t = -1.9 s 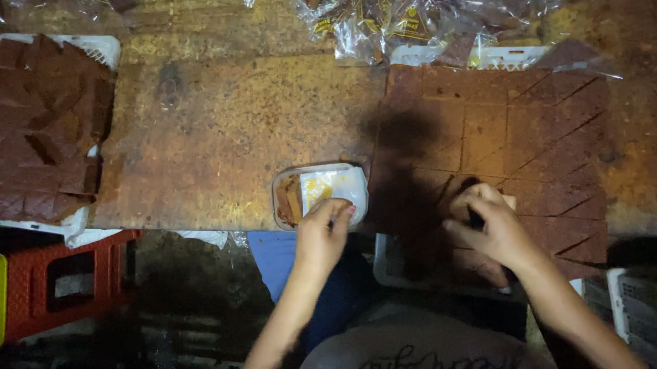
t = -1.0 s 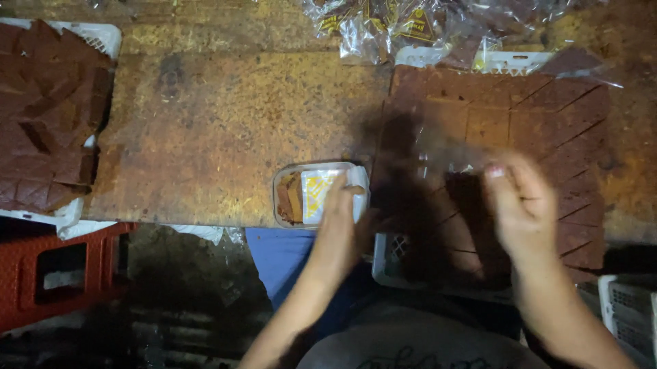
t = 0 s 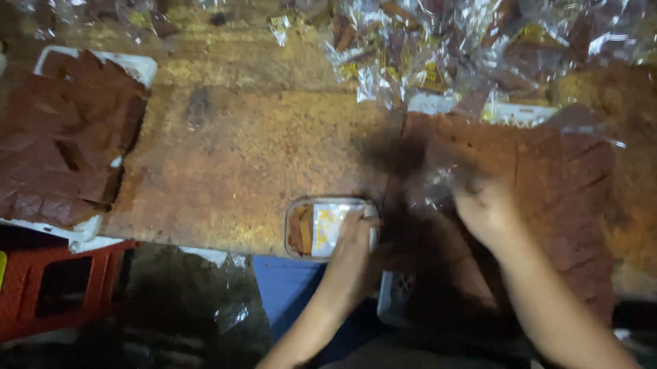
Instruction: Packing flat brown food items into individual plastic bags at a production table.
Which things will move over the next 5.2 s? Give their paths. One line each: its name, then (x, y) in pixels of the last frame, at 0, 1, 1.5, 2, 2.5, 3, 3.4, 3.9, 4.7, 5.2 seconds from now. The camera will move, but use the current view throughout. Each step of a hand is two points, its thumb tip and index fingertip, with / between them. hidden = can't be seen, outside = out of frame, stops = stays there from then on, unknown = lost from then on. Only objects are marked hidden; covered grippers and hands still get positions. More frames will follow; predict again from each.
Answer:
clear bag with yellow print: (333, 227) (349, 201) hidden hidden hidden hidden hidden hidden hidden hidden
brown triangular slice: hidden hidden (418, 135) (394, 213) hidden hidden hidden hidden hidden hidden
clear bag with yellow print: hidden (324, 231) (341, 227) (354, 194) hidden hidden hidden hidden hidden hidden
brown triangular slice: hidden hidden hidden hidden (420, 151) (402, 208) hidden hidden hidden hidden
clear bag with yellow print: hidden hidden hidden (325, 229) (337, 226) (380, 200) hidden hidden hidden hidden
brown triangular slice: hidden hidden hidden hidden hidden hidden (407, 173) (425, 224) hidden hidden
clear bag with yellow print: hidden hidden hidden hidden hidden (332, 232) (338, 229) (359, 195) hidden hidden
brown triangular slice: hidden hidden hidden hidden hidden hidden hidden hidden (415, 176) (431, 212)
clear bag with yellow print: hidden hidden hidden hidden hidden hidden hidden (331, 229) (336, 227) (333, 214)
left hand: (391, 247)/(382, 222) (402, 240)/(388, 191) (370, 244)/(369, 247) (381, 229)/(387, 194) (361, 238)/(361, 247) (409, 263)/(430, 227) (372, 251)/(359, 254) (420, 254)/(413, 206) (341, 250)/(310, 251) (348, 229)/(354, 218)
right hand: (451, 183)/(450, 185) (417, 227)/(401, 206) (440, 146)/(405, 124) (401, 230)/(390, 199) (405, 163)/(417, 159) (416, 224)/(423, 209) (422, 181)/(401, 164) (447, 253)/(431, 229) (408, 184)/(419, 149) (426, 222)/(429, 204)

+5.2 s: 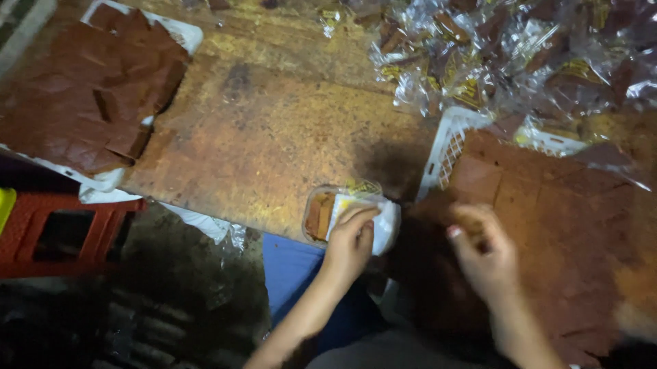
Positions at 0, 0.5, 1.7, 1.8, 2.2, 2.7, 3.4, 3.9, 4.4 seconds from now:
brown triangular slice: (457, 218) (435, 237) hidden hidden hidden hidden hidden hidden hidden
clear bag with yellow print: (362, 203) (433, 231) hidden hidden hidden hidden hidden hidden hidden
brown triangular slice: hidden hidden (417, 226) (421, 226) (424, 222) (478, 192) hidden hidden hidden
clear bag with yellow print: hidden hidden (358, 219) (363, 220) (361, 217) (478, 190) hidden hidden hidden
clear bag with yellow print: hidden hidden hidden hidden hidden (354, 221) (365, 219) (367, 221) (393, 210)
left hand: (372, 221)/(381, 211) (432, 275)/(439, 253) (378, 253)/(384, 234) (383, 247)/(381, 239) (375, 230)/(387, 216) (396, 250)/(387, 229) (383, 231)/(379, 225) (372, 232)/(371, 233) (399, 244)/(417, 212)
right hand: (450, 228)/(457, 210) (434, 235)/(418, 206) (456, 201)/(482, 155) (415, 220)/(435, 189) (435, 234)/(435, 222) (495, 215)/(510, 180) (409, 291)/(398, 257) (486, 249)/(483, 213) (424, 252)/(415, 233)

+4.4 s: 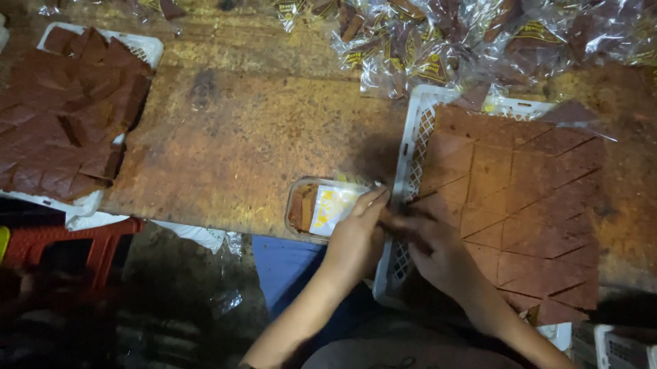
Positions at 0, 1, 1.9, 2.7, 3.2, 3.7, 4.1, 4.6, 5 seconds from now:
brown triangular slice: hidden (395, 222) (414, 220) hidden hidden hidden hidden hidden hidden
clear bag with yellow print: (332, 209) (365, 194) (406, 214) hidden hidden hidden hidden hidden hidden
clear bag with yellow print: hidden hidden (344, 213) (364, 198) (414, 225) hidden hidden hidden hidden
brown triangular slice: hidden hidden hidden hidden hidden (432, 224) (414, 209) (421, 234) (386, 225)
clear bag with yellow print: hidden hidden hidden hidden (342, 212) (347, 211) (340, 209) (343, 210) (357, 206)
left hand: (378, 227)/(391, 194) (388, 223)/(383, 186) (409, 255)/(412, 233) (389, 236)/(404, 201) (411, 289)/(452, 267) (357, 223)/(332, 213) (347, 212)/(358, 200) (349, 213)/(341, 222) (373, 239)/(389, 204)
right hand: (402, 232)/(389, 214) (418, 239)/(406, 228) (436, 239)/(410, 221) (413, 249)/(409, 216) (425, 198)/(409, 202) (429, 242)/(428, 203) (436, 230)/(425, 217) (439, 247)/(425, 239) (410, 244)/(396, 238)

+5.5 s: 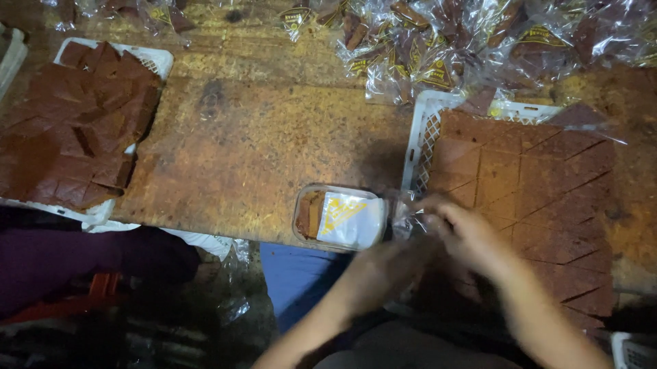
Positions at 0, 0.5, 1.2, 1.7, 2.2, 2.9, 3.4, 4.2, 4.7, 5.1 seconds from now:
brown triangular slice: (453, 156) (450, 162) (436, 232) hidden hidden hidden hidden hidden hidden hidden
clear bag with yellow print: (350, 219) (351, 218) (437, 231) hidden hidden hidden hidden hidden hidden hidden
brown triangular slice: hidden hidden (466, 170) (457, 164) (397, 215) (394, 225) (405, 207) hidden hidden hidden
clear bag with yellow print: hidden hidden (351, 223) (350, 220) (357, 202) (394, 221) (403, 200) hidden hidden hidden
brown triangular slice: hidden hidden hidden hidden (444, 185) (444, 185) (444, 185) (459, 169) (408, 231) (436, 218)
clear bag with yellow print: hidden hidden hidden hidden hidden (344, 224) (344, 224) (351, 222) (362, 199) (434, 220)
left hand: (416, 266)/(433, 245) (362, 237)/(371, 231) (417, 261)/(429, 244) (362, 243)/(372, 236) (384, 231)/(386, 191) (417, 262)/(430, 233) (425, 275)/(444, 243) (364, 240)/(369, 230) (385, 242)/(400, 205) (389, 242)/(387, 227)
right hand: (428, 220)/(416, 210) (457, 171)/(469, 163) (461, 243)/(429, 223) (463, 179)/(452, 167) (416, 233)/(404, 224) (433, 235)/(433, 223) (436, 228)/(441, 217) (467, 178)/(467, 168) (424, 249)/(420, 243) (463, 216)/(452, 213)

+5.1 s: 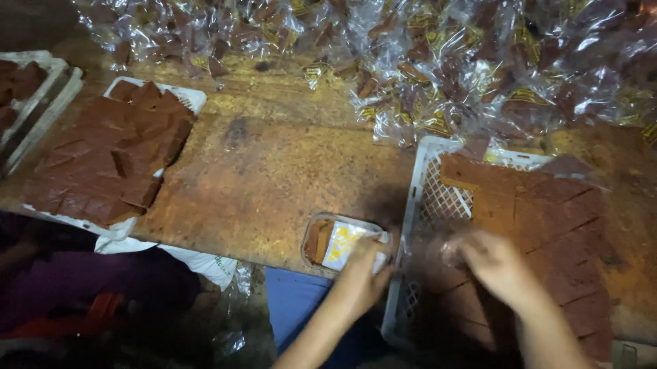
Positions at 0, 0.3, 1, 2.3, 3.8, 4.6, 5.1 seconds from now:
brown triangular slice: (456, 229) (453, 227) (430, 252) hidden hidden hidden hidden
clear bag with yellow print: (347, 246) (358, 246) (391, 226) hidden hidden hidden hidden
clear bag with yellow print: hidden hidden (353, 246) (419, 251) hidden hidden hidden
brown triangular slice: hidden hidden hidden hidden (453, 245) (406, 251) (498, 121)
clear bag with yellow print: hidden hidden hidden hidden (362, 246) (404, 238) (504, 117)
left hand: (392, 267)/(390, 252) (376, 263)/(376, 263) (415, 276)/(430, 242) (408, 289)/(427, 285) (390, 272)/(383, 266) (424, 310)/(444, 284) (376, 271)/(373, 275)
right hand: (462, 246)/(451, 244) (455, 242)/(434, 217) (436, 268)/(434, 247) (430, 254)/(421, 237) (462, 257)/(463, 253) (428, 260)/(410, 264) (490, 247)/(486, 228)

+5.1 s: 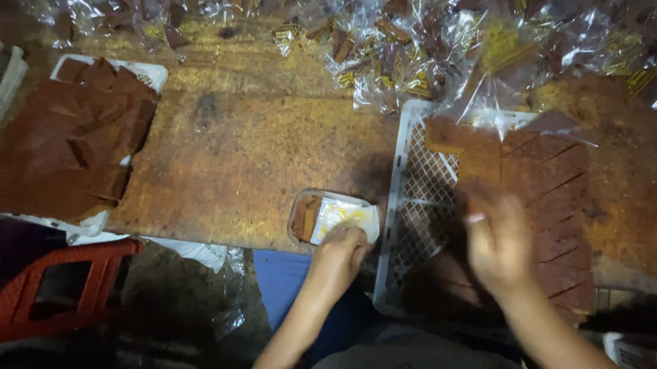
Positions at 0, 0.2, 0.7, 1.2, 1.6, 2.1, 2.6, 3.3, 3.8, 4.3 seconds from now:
brown triangular slice: hidden (417, 266) (399, 212) (392, 236) (410, 228) hidden hidden hidden hidden hidden
clear bag with yellow print: (345, 221) (345, 225) (342, 219) (366, 202) (408, 225) hidden hidden hidden hidden hidden
brown triangular slice: hidden hidden hidden hidden hidden (423, 243) (409, 236) hidden hidden hidden
clear bag with yellow print: hidden hidden hidden hidden (345, 226) (346, 220) (374, 216) hidden hidden hidden
brown triangular slice: hidden hidden hidden hidden hidden hidden hidden (413, 289) (398, 234) (464, 83)
clear bag with yellow print: hidden hidden hidden hidden hidden hidden hidden (346, 218) (361, 218) (461, 89)
left hand: (363, 245)/(360, 250) (349, 246)/(359, 244) (356, 247)/(368, 213) (379, 242)/(394, 207) (420, 279)/(441, 261) (362, 232)/(363, 233) (377, 247)/(396, 213) (374, 240)/(360, 244) (371, 250)/(388, 217) (359, 251)/(368, 239)
right hand: (476, 213)/(472, 193) (439, 289)/(411, 272) (428, 224)/(415, 224) (419, 253)/(405, 244) (434, 250)/(413, 213) (406, 287)/(414, 256) (414, 255)/(403, 237) (427, 314)/(410, 302) (416, 248)/(407, 234) (499, 198)/(499, 182)

